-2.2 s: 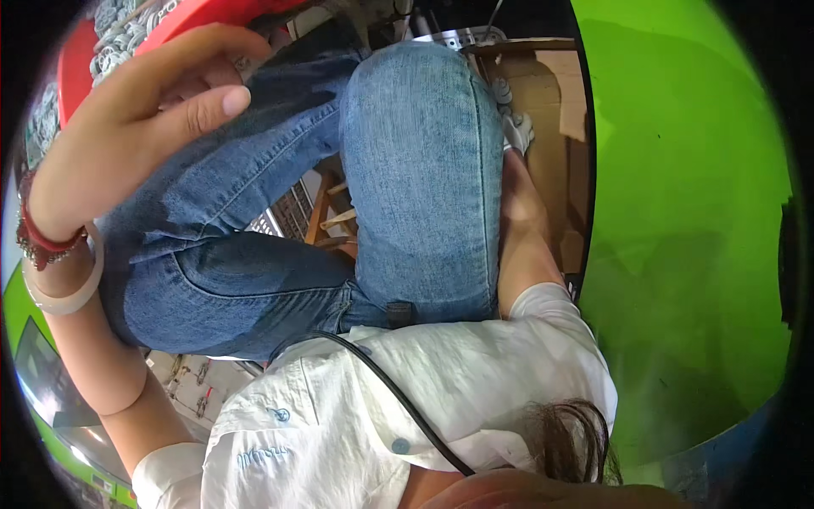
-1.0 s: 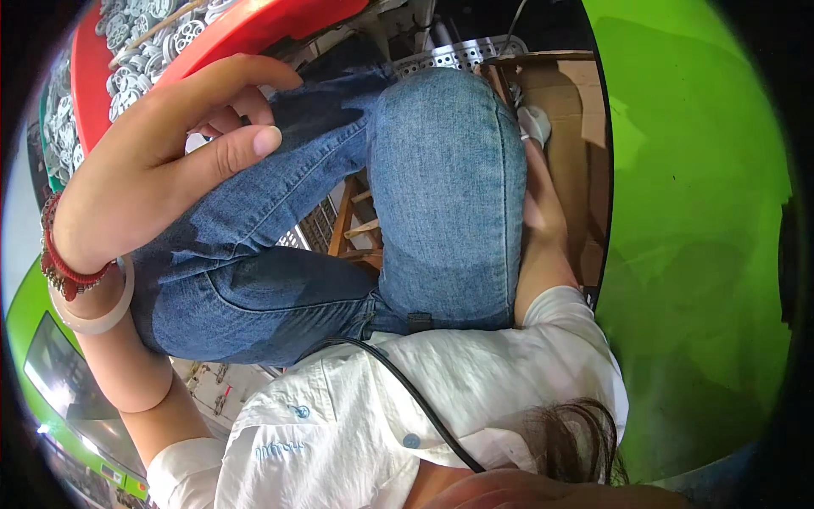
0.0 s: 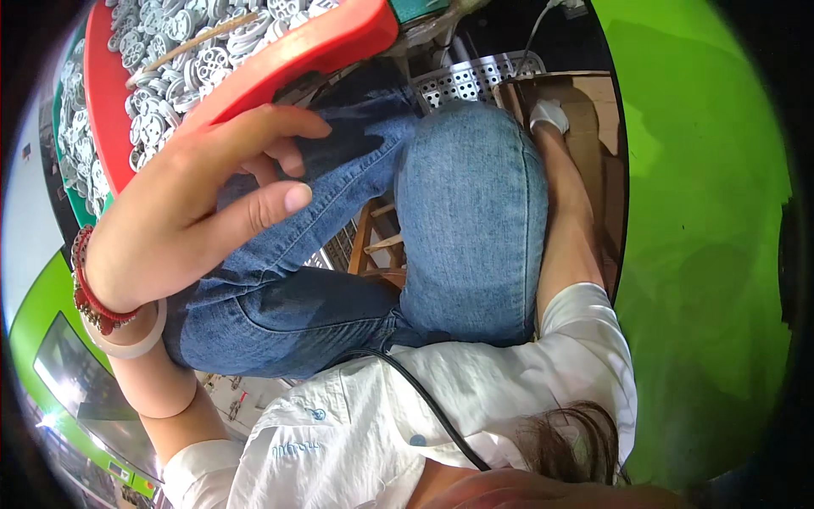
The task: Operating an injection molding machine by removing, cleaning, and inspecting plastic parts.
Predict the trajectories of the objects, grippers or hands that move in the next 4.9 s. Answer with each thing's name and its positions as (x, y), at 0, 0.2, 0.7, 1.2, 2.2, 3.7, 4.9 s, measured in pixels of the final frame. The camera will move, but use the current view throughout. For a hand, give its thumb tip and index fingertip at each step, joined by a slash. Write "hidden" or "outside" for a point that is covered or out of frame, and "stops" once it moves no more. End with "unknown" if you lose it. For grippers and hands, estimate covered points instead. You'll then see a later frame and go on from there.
handful of grey plastic wheels: hidden hidden (567, 181) (297, 437) (59, 239) (270, 279) hidden
left hand: (303, 203)/(312, 131) (308, 203)/(319, 131) (306, 157)/(322, 100) unknown
right hand: (538, 107)/(545, 106) (539, 105)/(544, 108) (578, 155)/(574, 159) (254, 362)/outside unknown

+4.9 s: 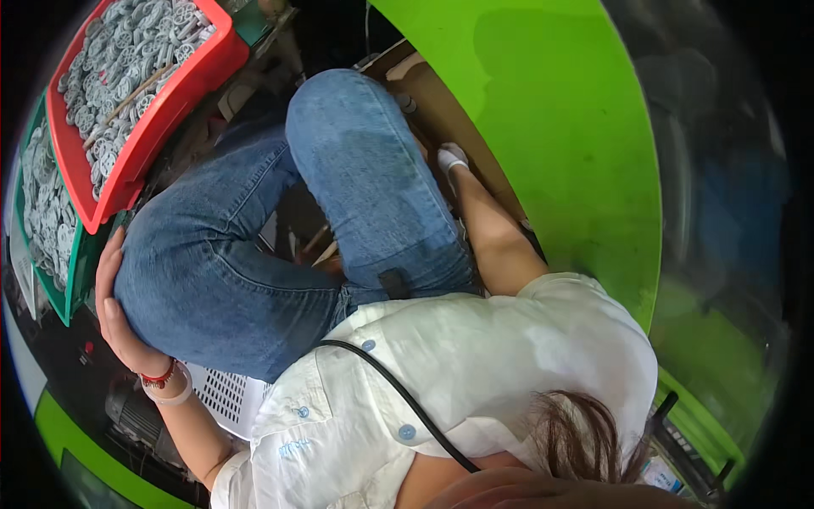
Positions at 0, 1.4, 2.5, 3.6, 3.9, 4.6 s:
left hand: (106, 301)/(120, 242) (109, 326)/(127, 282) unknown
right hand: (435, 148)/(438, 146) (412, 110)/(422, 112) unknown

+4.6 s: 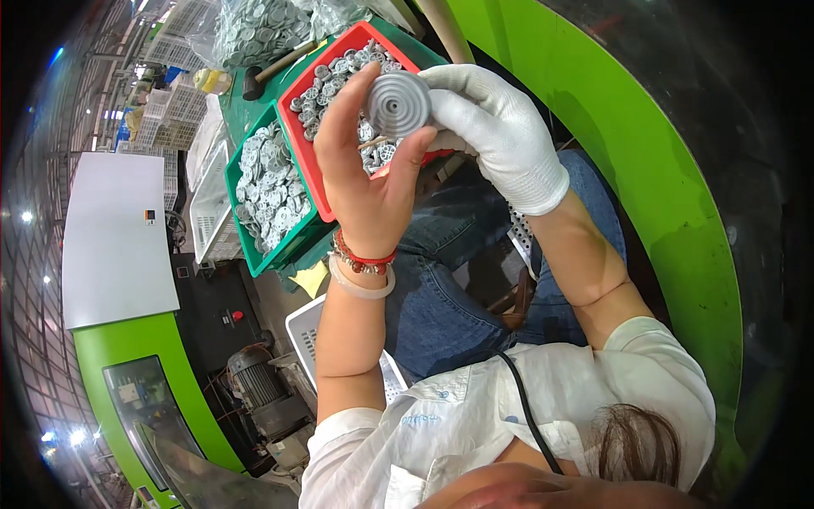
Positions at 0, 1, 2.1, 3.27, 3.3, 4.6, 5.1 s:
grey ribbed plastic discs: (398, 104) (422, 98) hidden hidden hidden hidden hidden
clear plastic bag of grey discs: hidden hidden (369, 397) (403, 375) (403, 374) (395, 389) (351, 395)
left hand: (432, 137)/(355, 84) (441, 149)/(350, 87) (308, 347)/(305, 342) (425, 346)/(419, 343) (425, 345)/(419, 343) (412, 399)/(417, 399) (379, 382)/(374, 380)
right hand: (438, 91)/(414, 84) (450, 95)/(422, 76) (512, 123)/(498, 131) (587, 156)/(574, 160) (590, 157)/(577, 160) (578, 163)/(565, 164) (580, 170)/(563, 169)

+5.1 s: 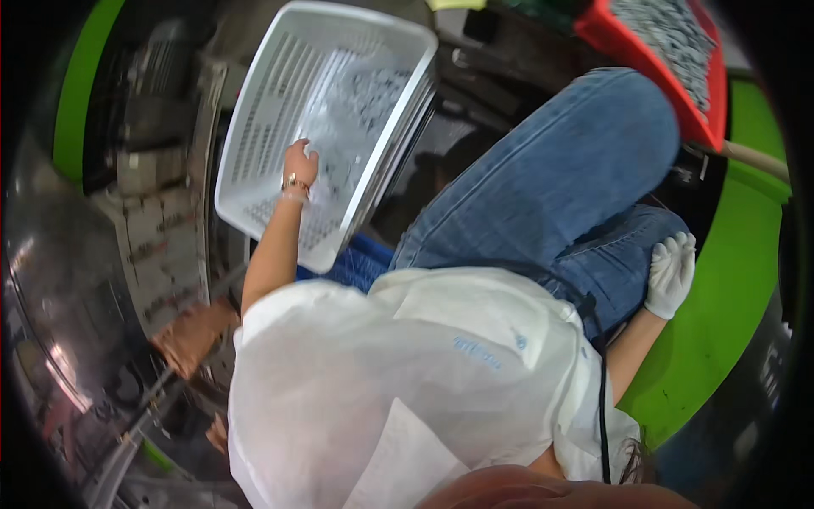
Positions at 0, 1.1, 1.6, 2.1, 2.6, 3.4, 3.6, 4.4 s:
left hand: (311, 152)/(306, 145) (716, 479)/(700, 483) (716, 472)/(688, 485) unknown

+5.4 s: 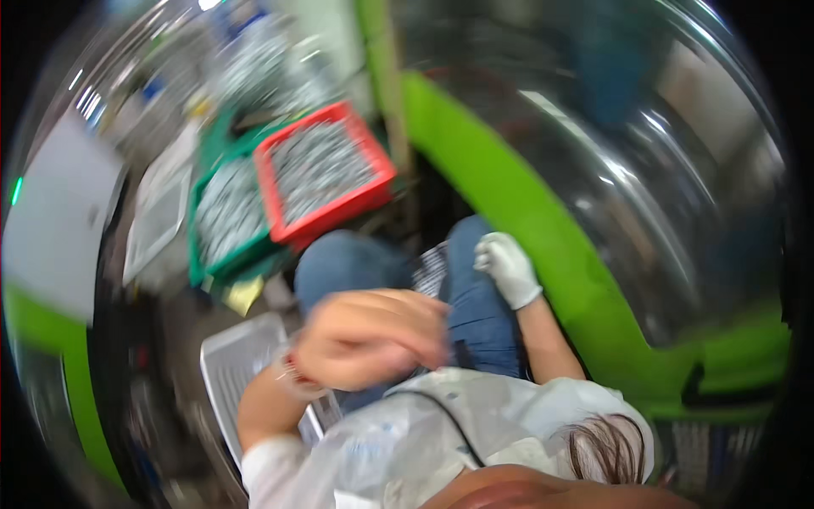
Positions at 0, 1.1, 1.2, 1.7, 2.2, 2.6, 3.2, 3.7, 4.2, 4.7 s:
green sliding machine door with window: (598, 191) (598, 191) (598, 191) (469, 103) outside stops
handful of grey plastic wheels: hidden hidden hidden (298, 164) (296, 160) (307, 163) hidden hidden hidden (372, 149)
left hand: (394, 342)/(426, 341) (336, 163)/(328, 166) (331, 157)/(326, 163) (283, 150)/(291, 149) (279, 147)/(294, 139) (287, 142)/(314, 143) (322, 165)/(316, 171) (327, 173)/(319, 177) (332, 170)/(328, 170) (372, 157)/(370, 145)
right hand: (493, 242)/(487, 240) (742, 360)/(730, 355) (737, 337)/(724, 329) (559, 103)/(567, 86) (476, 145)/(471, 132) (460, 207)/(455, 204) (459, 211)/(452, 209) (458, 212)/(451, 209) (456, 211)/(450, 210) (460, 198)/(451, 193)

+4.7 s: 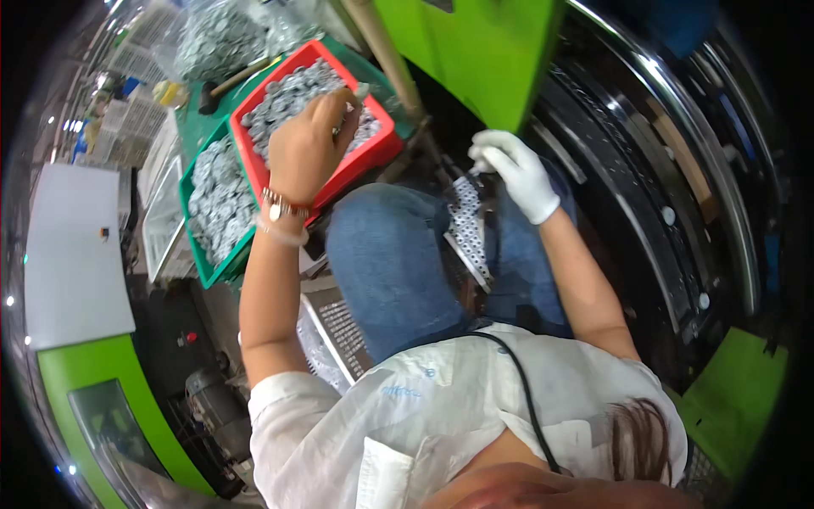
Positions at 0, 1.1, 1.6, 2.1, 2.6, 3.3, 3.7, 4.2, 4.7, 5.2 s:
handful of grey plastic wheels: (351, 106) hidden (460, 129) (458, 115) (475, 115) (488, 121) (491, 125) (495, 129) (625, 136) (611, 91)
small grey plastic wheel: (481, 165) (762, 180) hidden hidden hidden hidden hidden hidden hidden hidden
left hand: (355, 116)/(347, 101) (511, 124)/(509, 106) (485, 120)/(480, 103) (481, 115)/(479, 98) (496, 118)/(494, 101) (507, 124)/(508, 106) (510, 129)/(511, 112) (512, 135)/(513, 118) (639, 151)/(624, 135) (626, 79)/(623, 82)
right hand: (488, 148)/(475, 140) (760, 196)/(772, 177) unknown

